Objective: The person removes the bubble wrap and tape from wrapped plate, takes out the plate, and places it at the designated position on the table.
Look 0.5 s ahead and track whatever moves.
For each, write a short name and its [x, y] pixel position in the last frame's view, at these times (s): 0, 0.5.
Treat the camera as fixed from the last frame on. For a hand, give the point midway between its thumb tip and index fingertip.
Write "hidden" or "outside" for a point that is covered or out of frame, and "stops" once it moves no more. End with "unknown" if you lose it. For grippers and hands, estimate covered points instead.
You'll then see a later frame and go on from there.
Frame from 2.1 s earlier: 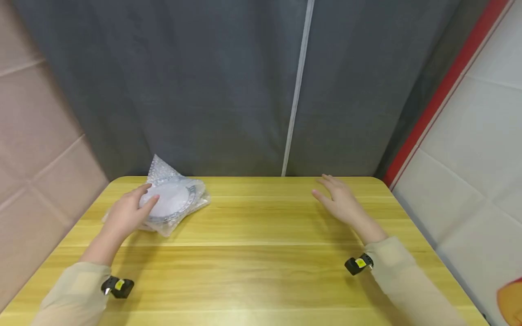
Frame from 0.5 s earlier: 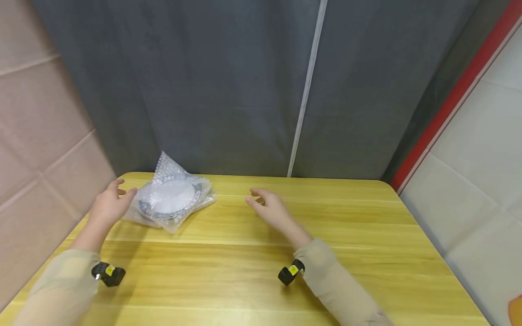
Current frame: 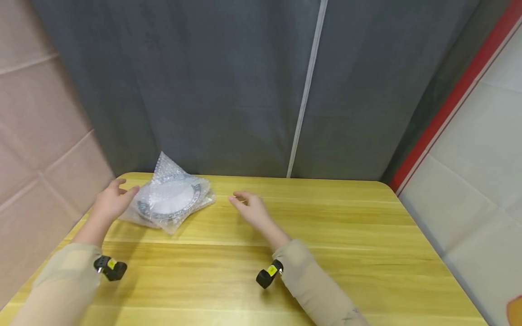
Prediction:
right hand: [229, 196] [214, 198]

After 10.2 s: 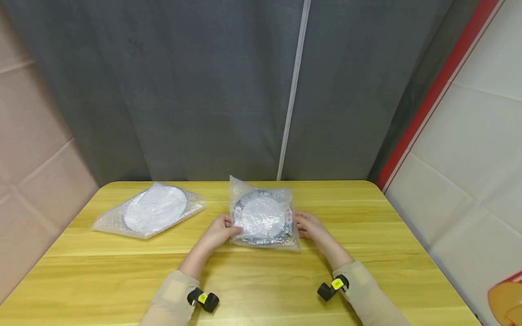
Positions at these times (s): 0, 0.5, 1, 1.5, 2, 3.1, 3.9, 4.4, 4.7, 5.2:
right hand: [293, 217] [291, 219] [292, 218] [283, 221] [269, 237] [268, 245] [269, 244] [271, 238] [274, 235] [281, 231]

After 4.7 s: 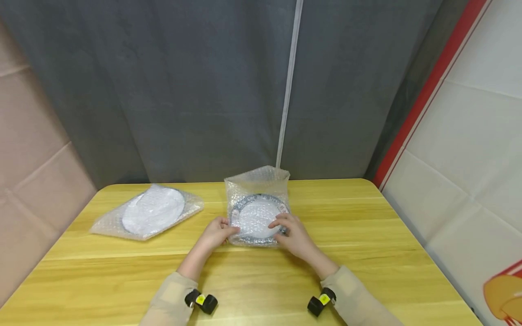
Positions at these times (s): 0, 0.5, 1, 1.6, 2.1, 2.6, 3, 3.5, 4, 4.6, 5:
left hand: [234, 230] [234, 228] [231, 216] [224, 209] [205, 200] [187, 199] [179, 202] [177, 206] [193, 220] [211, 222] [216, 227]
right hand: [272, 234] [279, 230] [286, 222] [299, 211] [305, 208] [310, 209] [312, 211] [313, 217] [306, 223] [296, 224] [292, 220]

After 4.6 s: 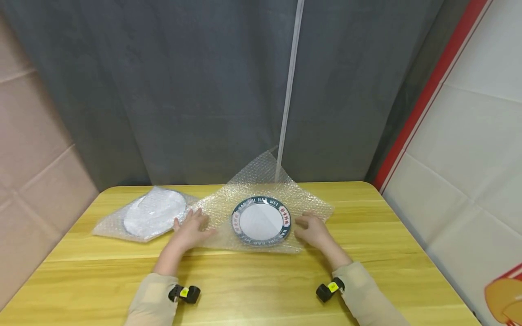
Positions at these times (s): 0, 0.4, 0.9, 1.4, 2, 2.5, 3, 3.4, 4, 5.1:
white plate with dark blue lettered rim: [261, 221] [261, 221] [261, 221] [261, 221] [261, 221] [262, 221] [261, 222] [261, 222] [262, 222] [276, 210]
clear bubble wrap sheet: [259, 213] [259, 214] [258, 216] [258, 218] [257, 221] [257, 223] stops
left hand: [211, 224] [216, 229] [217, 234] [218, 235] [220, 236] [223, 240] [223, 241] unknown
right hand: [296, 226] [292, 223] [289, 224] [288, 226] [288, 227] [286, 229] [286, 228] [286, 229] [287, 229] [301, 218]

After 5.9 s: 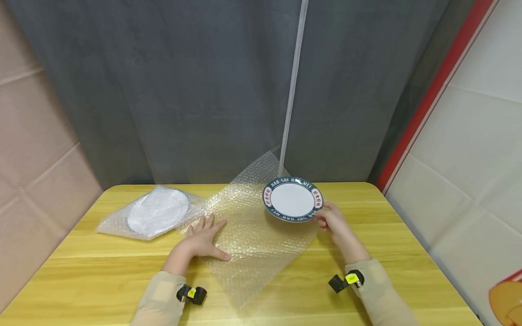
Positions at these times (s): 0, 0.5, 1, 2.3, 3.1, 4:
white plate with dark blue lettered rim: [293, 199] [305, 193] [319, 192] [341, 193] [351, 198] [357, 204]
right hand: [318, 210] [330, 207] [340, 206] [362, 210] [371, 216] [377, 224]

